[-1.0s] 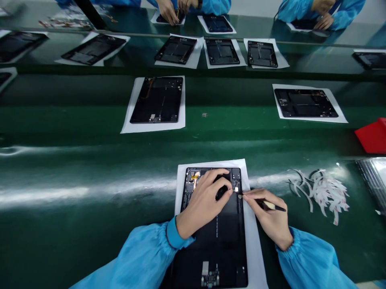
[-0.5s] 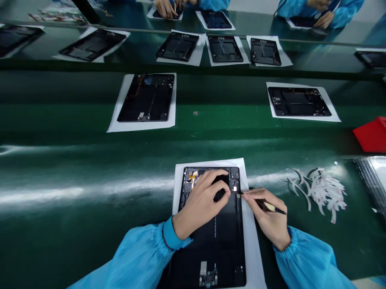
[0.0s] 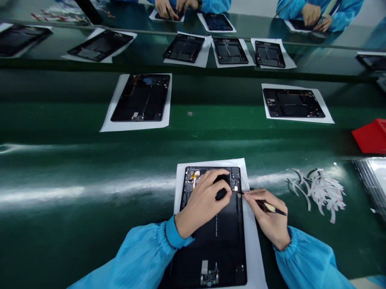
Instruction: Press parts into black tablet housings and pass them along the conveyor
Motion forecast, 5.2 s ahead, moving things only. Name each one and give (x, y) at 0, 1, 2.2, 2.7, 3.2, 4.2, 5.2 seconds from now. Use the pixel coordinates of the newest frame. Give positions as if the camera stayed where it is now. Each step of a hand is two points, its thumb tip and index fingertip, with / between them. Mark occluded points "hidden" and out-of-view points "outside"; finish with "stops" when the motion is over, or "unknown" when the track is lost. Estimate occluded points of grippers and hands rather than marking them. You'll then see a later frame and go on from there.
black tweezers with cream band: (268, 207) (267, 205) (264, 201) (268, 203) (280, 200) outside outside
black flat ribbon cable: (217, 226) (217, 226) (217, 226) (217, 226) (217, 226) (214, 272) (220, 264)
white backing strip: hidden hidden hidden hidden hidden outside (232, 267)
left hand: (227, 190)/(230, 194) (227, 190)/(229, 194) (227, 189)/(230, 187) (227, 190)/(231, 187) (218, 189)/(227, 182) outside outside
right hand: (247, 198)/(246, 200) (247, 197)/(246, 199) (245, 195)/(243, 195) (249, 196)/(248, 196) (257, 190)/(259, 192) outside (251, 287)/(240, 275)

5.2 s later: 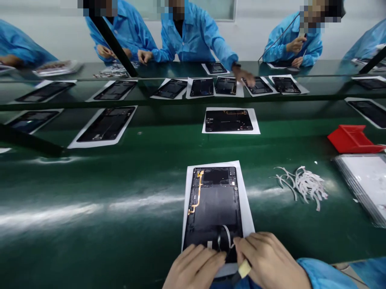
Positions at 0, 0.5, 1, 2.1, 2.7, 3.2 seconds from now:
black tweezers with cream band: (244, 270) (278, 213) (327, 202) (236, 222) (230, 242) (228, 205)
black flat ribbon cable: (220, 242) hidden hidden (224, 211) (223, 209) (224, 217)
white backing strip: (228, 235) (257, 214) (312, 192) hidden hidden hidden
right hand: (241, 243)/(235, 245) (273, 209)/(265, 207) (324, 201)/(322, 190) (239, 217)/(228, 207) (229, 227)/(222, 217) (227, 197)/(222, 186)

